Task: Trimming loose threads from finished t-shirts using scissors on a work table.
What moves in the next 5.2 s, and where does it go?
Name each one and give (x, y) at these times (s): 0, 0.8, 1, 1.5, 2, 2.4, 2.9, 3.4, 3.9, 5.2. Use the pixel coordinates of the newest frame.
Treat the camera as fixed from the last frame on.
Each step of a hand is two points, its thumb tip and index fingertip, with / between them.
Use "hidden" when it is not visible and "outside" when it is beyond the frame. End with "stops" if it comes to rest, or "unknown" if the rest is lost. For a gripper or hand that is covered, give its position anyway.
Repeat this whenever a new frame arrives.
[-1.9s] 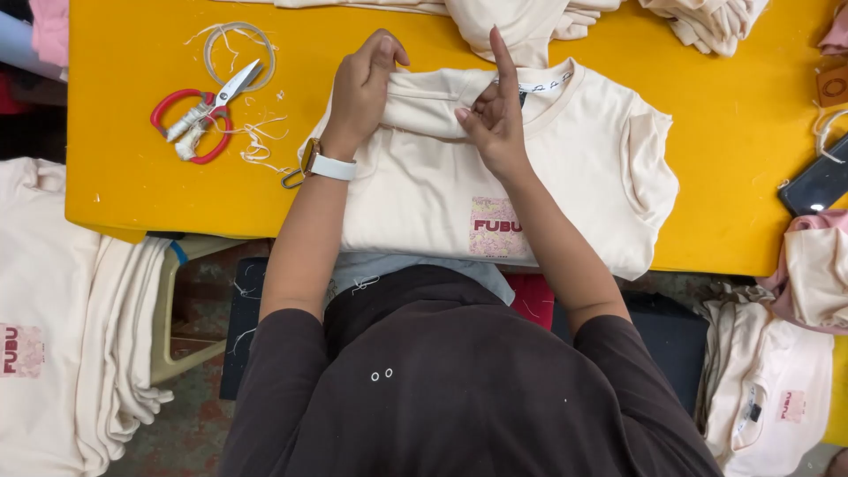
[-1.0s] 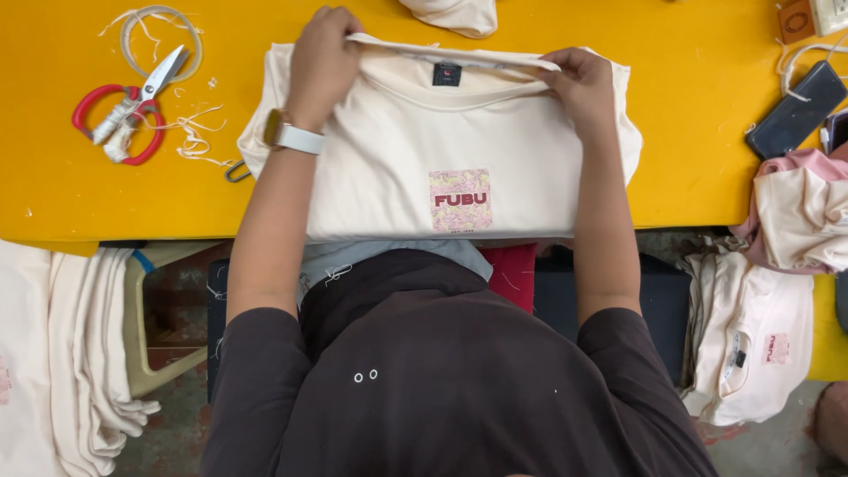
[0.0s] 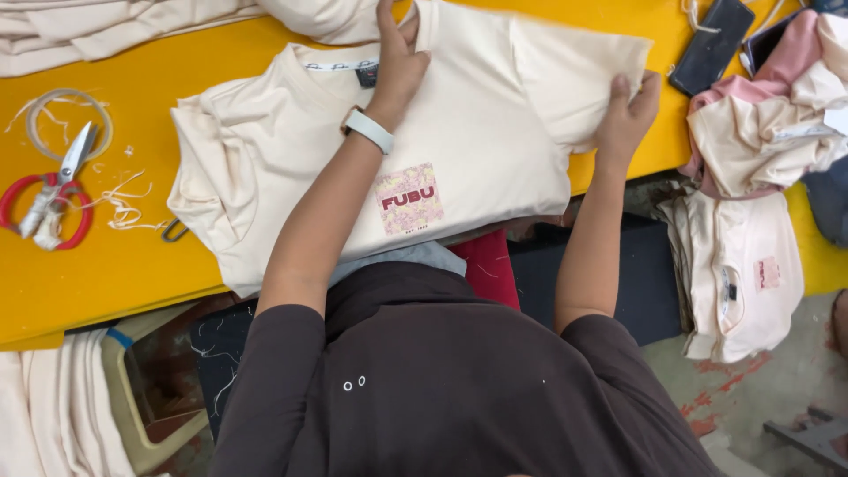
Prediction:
cream FUBU t-shirt: (391, 152) (373, 168) (375, 168) (372, 164) (369, 164) (373, 167) (373, 171) (370, 169) (359, 178) (341, 184)
red-handled scissors: (56, 192) (56, 192) (56, 192) (56, 192) (56, 192) (56, 192) (56, 192) (56, 192) (56, 192) (282, 169)
left hand: (429, 54)/outside (388, 110)/(385, 104) (380, 145)/(372, 116) (415, 182)/(419, 186) (431, 188)/(428, 187) (396, 175)/(394, 172) (365, 155)/(363, 123) (345, 159)/(344, 124) (345, 201)/(373, 169) (315, 178)/(285, 174)
right hand: (626, 74)/(626, 86) (526, 121)/(506, 99) (474, 144)/(461, 114) (485, 197)/(489, 190) (449, 203)/(465, 202) (523, 204)/(531, 210) (542, 182)/(533, 175) (542, 180)/(527, 171) (545, 175)/(501, 138) (367, 169)/(386, 114)

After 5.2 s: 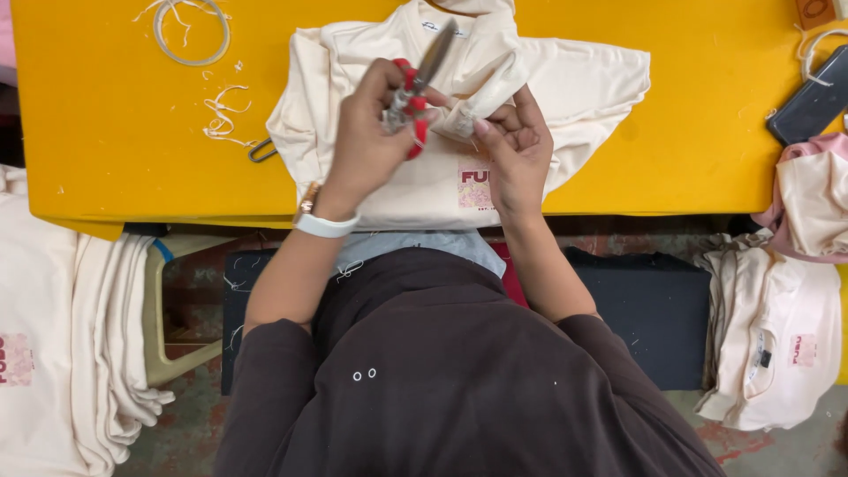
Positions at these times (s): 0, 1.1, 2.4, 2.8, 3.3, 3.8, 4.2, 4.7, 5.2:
red-handled scissors: (413, 93) (421, 109) (409, 102) (440, 83) (412, 78) (401, 87) (433, 142) (426, 130) (443, 112)
left hand: (437, 113)/(415, 98) (458, 111)/(435, 98) (442, 121)/(423, 101) (475, 99)/(450, 75) (451, 87)/(423, 83) (430, 97)/(411, 87) (422, 173)/(419, 147) (426, 155)/(430, 134) (472, 142)/(451, 111)
right hand: (477, 122)/(509, 74) (482, 119)/(513, 104) (485, 122)/(499, 91) (486, 129)/(508, 101) (488, 127)/(511, 93) (489, 124)/(516, 85) (483, 127)/(512, 86) (478, 128)/(519, 77) (494, 116)/(525, 68)

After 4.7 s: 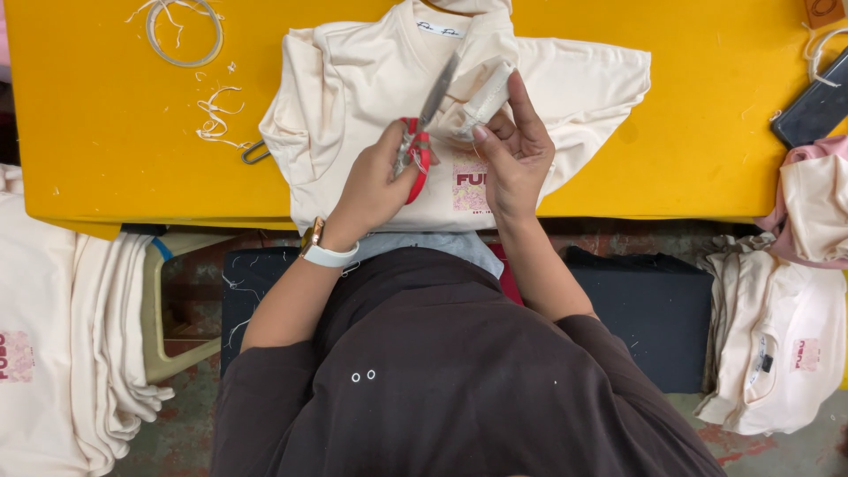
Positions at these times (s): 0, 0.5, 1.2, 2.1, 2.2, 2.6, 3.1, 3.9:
cream FUBU t-shirt: (443, 135) (445, 134) (441, 136) (436, 140) (435, 142) (436, 146) (432, 139) (425, 145)
red-handled scissors: (420, 135) (437, 118) (444, 94) (383, 120) (364, 132) (396, 130) (377, 98) (382, 111)
left hand: (420, 160)/(425, 139) (466, 147)/(444, 116) (472, 121)/(458, 96) (398, 141)/(390, 123) (366, 156)/(350, 140) (367, 146)/(378, 121) (398, 123)/(383, 101) (394, 134)/(385, 117)
right hand: (473, 132)/(515, 80) (489, 120)/(521, 71) (555, 93)/(562, 126) (460, 110)/(459, 112) (460, 109)/(459, 106) (463, 102)/(463, 96) (421, 122)/(411, 101) (417, 121)/(412, 125)

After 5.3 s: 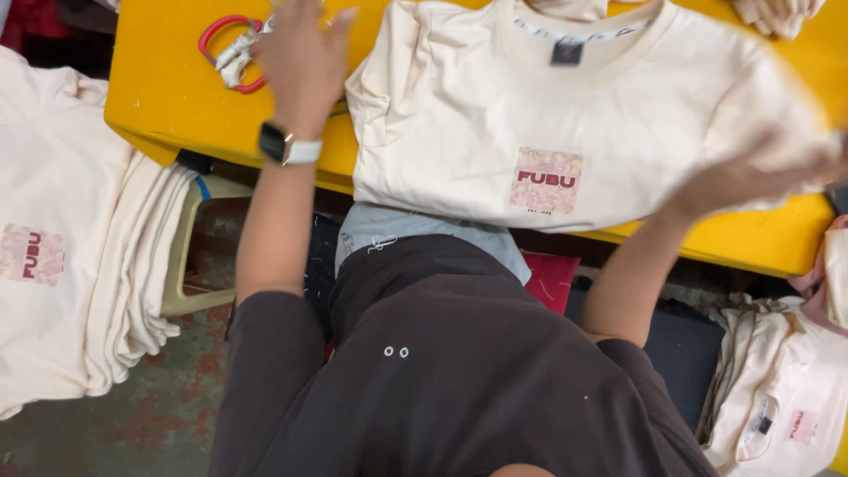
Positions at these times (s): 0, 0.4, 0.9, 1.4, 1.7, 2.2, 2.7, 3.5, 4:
cream FUBU t-shirt: (550, 122) (536, 129) (550, 134) (552, 138) (560, 134) (565, 135) (565, 135) (573, 134) (574, 132)
left hand: (348, 13)/outside (309, 10)/(318, 29) (523, 98)/(526, 93) (540, 239)/(545, 165) (427, 182)/(437, 172) (426, 123)/(437, 86) (447, 137)/(437, 90) (511, 164)/(526, 131) (512, 175)/(521, 134)
right hand: (784, 129)/(844, 163) (416, 128)/(460, 40) (508, 241)/(500, 191) (523, 198)/(522, 191) (568, 173)/(593, 183) (629, 155)/(617, 147) (624, 157)/(605, 146) (611, 134)/(636, 124) (546, 170)/(540, 188)

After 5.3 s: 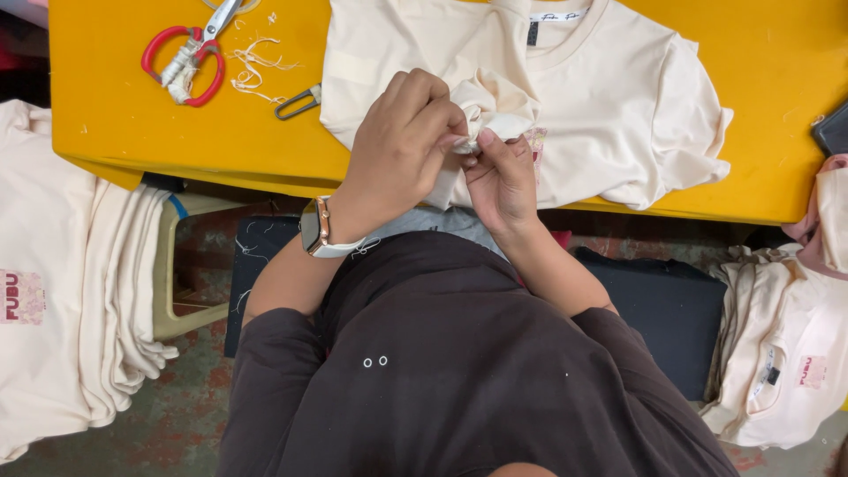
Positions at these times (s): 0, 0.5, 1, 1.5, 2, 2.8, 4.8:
cream FUBU t-shirt: (517, 106) (518, 105) (516, 104) (519, 101) (520, 98) (522, 96) outside
left hand: (452, 132)/(452, 129) (450, 132)/(449, 131) (457, 146)/(442, 115) (474, 114)/(466, 69) (479, 40)/(481, 1) (521, 97)/(510, 97) unknown
right hand: (482, 133)/(486, 127) (483, 128)/(486, 120) (512, 111)/(503, 104) (492, 88)/(496, 89) (532, 92)/(544, 123) (542, 95)/(546, 130) (778, 89)/(781, 72)

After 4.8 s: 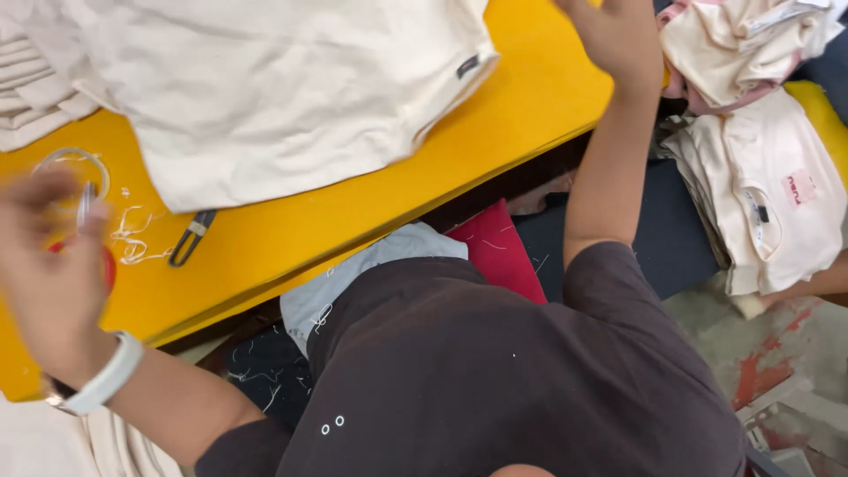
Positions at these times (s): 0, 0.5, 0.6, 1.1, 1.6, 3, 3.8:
cream FUBU t-shirt: (285, 73) (307, 108) (305, 109) (306, 117) (318, 124) (306, 86) (328, 103)
right hand: (542, 16)/(537, 1) (501, 75)/(488, 71) (533, 70)/(528, 65) (520, 119)/(520, 97) (531, 80)/(528, 81) (591, 35)/(561, 13) (591, 12)/(583, 23)

